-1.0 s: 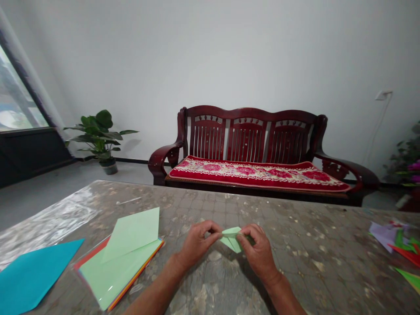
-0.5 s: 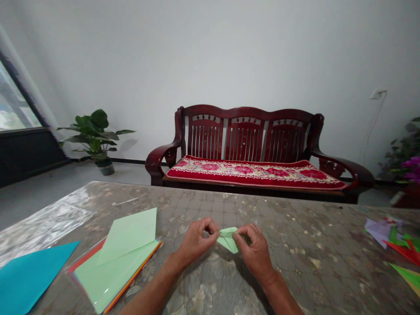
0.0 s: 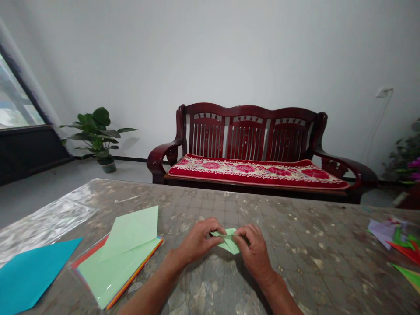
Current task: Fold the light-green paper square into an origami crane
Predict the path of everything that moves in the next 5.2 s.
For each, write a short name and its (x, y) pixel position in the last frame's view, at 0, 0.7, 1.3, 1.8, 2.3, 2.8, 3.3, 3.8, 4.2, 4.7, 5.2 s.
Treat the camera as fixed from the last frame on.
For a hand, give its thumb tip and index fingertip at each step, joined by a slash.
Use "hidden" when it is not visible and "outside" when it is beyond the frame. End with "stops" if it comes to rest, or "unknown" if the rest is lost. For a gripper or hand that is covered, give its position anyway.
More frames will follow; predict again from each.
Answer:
light-green folded origami paper: (228, 240) (228, 241) (228, 242) (229, 242) (230, 239) (230, 237) (230, 234) (228, 240) (231, 229) (231, 233) (227, 237)
left hand: (223, 238)/(225, 238) (224, 237)/(221, 241) (225, 234)/(220, 242) (225, 235)/(219, 238) (221, 231)/(218, 236) (220, 228)/(214, 225) (220, 221)/(217, 209) (224, 224)/(226, 232) (237, 240)/(233, 231) (232, 233)/(231, 235) (229, 231)/(227, 242)

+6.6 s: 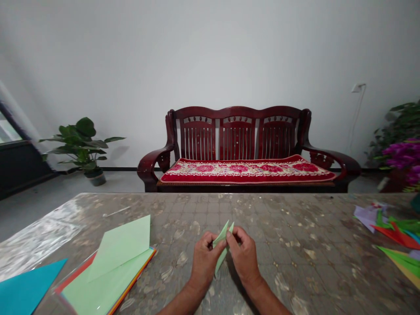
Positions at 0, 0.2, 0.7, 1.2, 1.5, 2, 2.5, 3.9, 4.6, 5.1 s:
light-green folded origami paper: (222, 242) (223, 242) (223, 244) (223, 245) (224, 249) (215, 242) (220, 238) (216, 248) stops
left hand: (227, 239)/(222, 247) (228, 239)/(224, 242) (228, 239)/(226, 242) (229, 239)/(226, 243) (231, 245)/(225, 251) (220, 234)/(220, 234) (217, 230)/(217, 244) (205, 243)/(214, 243) (211, 243)/(213, 248) (211, 242)/(212, 245)
right hand: (228, 232)/(226, 239) (229, 231)/(226, 237) (230, 231)/(226, 230) (228, 232)/(226, 235) (238, 222)/(236, 226) (220, 237)/(223, 245) (225, 234)/(227, 244) (224, 246)/(217, 247) (224, 244)/(225, 249) (224, 246)/(225, 247)

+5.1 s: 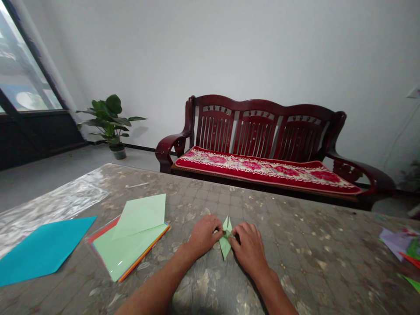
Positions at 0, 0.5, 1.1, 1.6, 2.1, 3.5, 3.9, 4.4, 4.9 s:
light-green folded origami paper: (226, 239) (226, 238) (226, 239) (226, 239) (226, 239) (225, 236) (224, 243) (220, 247) (219, 243)
left hand: (221, 231)/(221, 234) (227, 239)/(223, 235) (223, 230)/(219, 233) (223, 231)/(217, 233) (221, 229)/(225, 221) (219, 227)/(227, 215) (224, 238)/(232, 229) (213, 249)/(217, 232) (210, 240)/(210, 236)
right hand: (232, 237)/(233, 238) (234, 239)/(233, 237) (234, 232)/(234, 238) (235, 233)/(235, 237) (233, 234)/(231, 233) (228, 243)/(224, 241) (241, 235)/(236, 238) (245, 231)/(238, 228) (248, 237)/(238, 228)

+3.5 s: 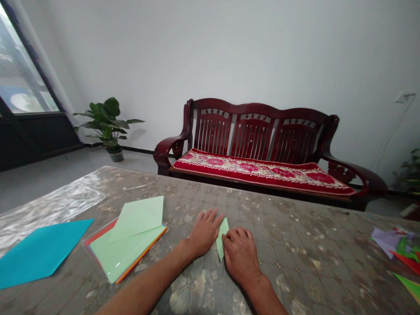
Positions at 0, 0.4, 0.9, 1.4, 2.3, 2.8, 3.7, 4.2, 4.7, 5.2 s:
light-green folded origami paper: (222, 237) (221, 244) (218, 248) (217, 244) (228, 234) (226, 234) (225, 228) stops
left hand: (216, 228)/(224, 216) (221, 239)/(229, 230) (210, 250)/(214, 233) (208, 241)/(207, 237) (222, 227)/(225, 232) (222, 241)/(224, 239) (219, 231)/(217, 233) (219, 232)/(225, 223) (219, 231)/(228, 223) (219, 230)/(226, 217)
right hand: (225, 244)/(221, 242) (238, 235)/(233, 238) (242, 232)/(235, 229) (245, 237)/(235, 229) (235, 232)/(228, 228) (232, 237)/(228, 238) (232, 230)/(234, 236) (232, 231)/(229, 234) (233, 233)/(228, 232) (232, 238)/(227, 231)

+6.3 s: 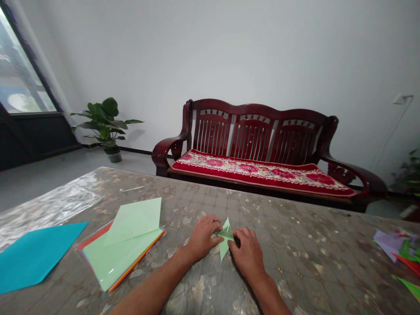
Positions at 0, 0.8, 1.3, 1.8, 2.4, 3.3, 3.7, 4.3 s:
light-green folded origami paper: (225, 237) (225, 238) (227, 236) (232, 240) (227, 248) (224, 250) (221, 250) (221, 247)
left hand: (221, 238)/(221, 233) (221, 234)/(221, 238) (219, 234)/(223, 236) (223, 238)/(230, 242) (227, 225)/(226, 228) (225, 224)/(224, 227) (219, 223)/(219, 226) (221, 213)/(219, 217)
right hand: (233, 240)/(230, 239) (233, 238)/(229, 239) (237, 241)/(229, 239) (238, 227)/(240, 217) (231, 230)/(233, 222) (230, 231)/(230, 223) (231, 237)/(224, 237) (233, 238)/(222, 239)

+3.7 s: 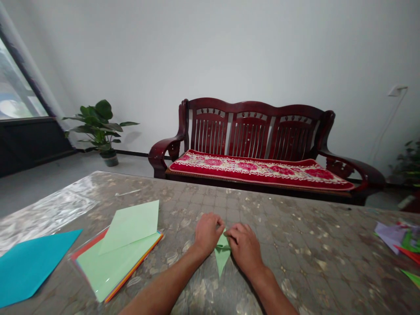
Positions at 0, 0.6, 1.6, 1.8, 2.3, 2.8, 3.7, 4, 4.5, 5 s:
light-green folded origami paper: (222, 251) (222, 248) (227, 241) (225, 236) (225, 237) (227, 236) (226, 238) (227, 239) (227, 241) (229, 246)
left hand: (220, 224)/(220, 227) (221, 213)/(219, 217) (221, 233)/(222, 236) (221, 237)/(222, 237) (223, 234)/(223, 234) (225, 235)/(226, 233) (222, 238)/(226, 240) stops
right hand: (232, 237)/(225, 238) (234, 238)/(223, 240) (236, 232)/(231, 231) (228, 235)/(228, 232) (229, 234)/(229, 234) (231, 234)/(229, 233) (230, 234)/(228, 236) (230, 236)/(227, 236) (227, 234)/(229, 237) (228, 233)/(230, 239)

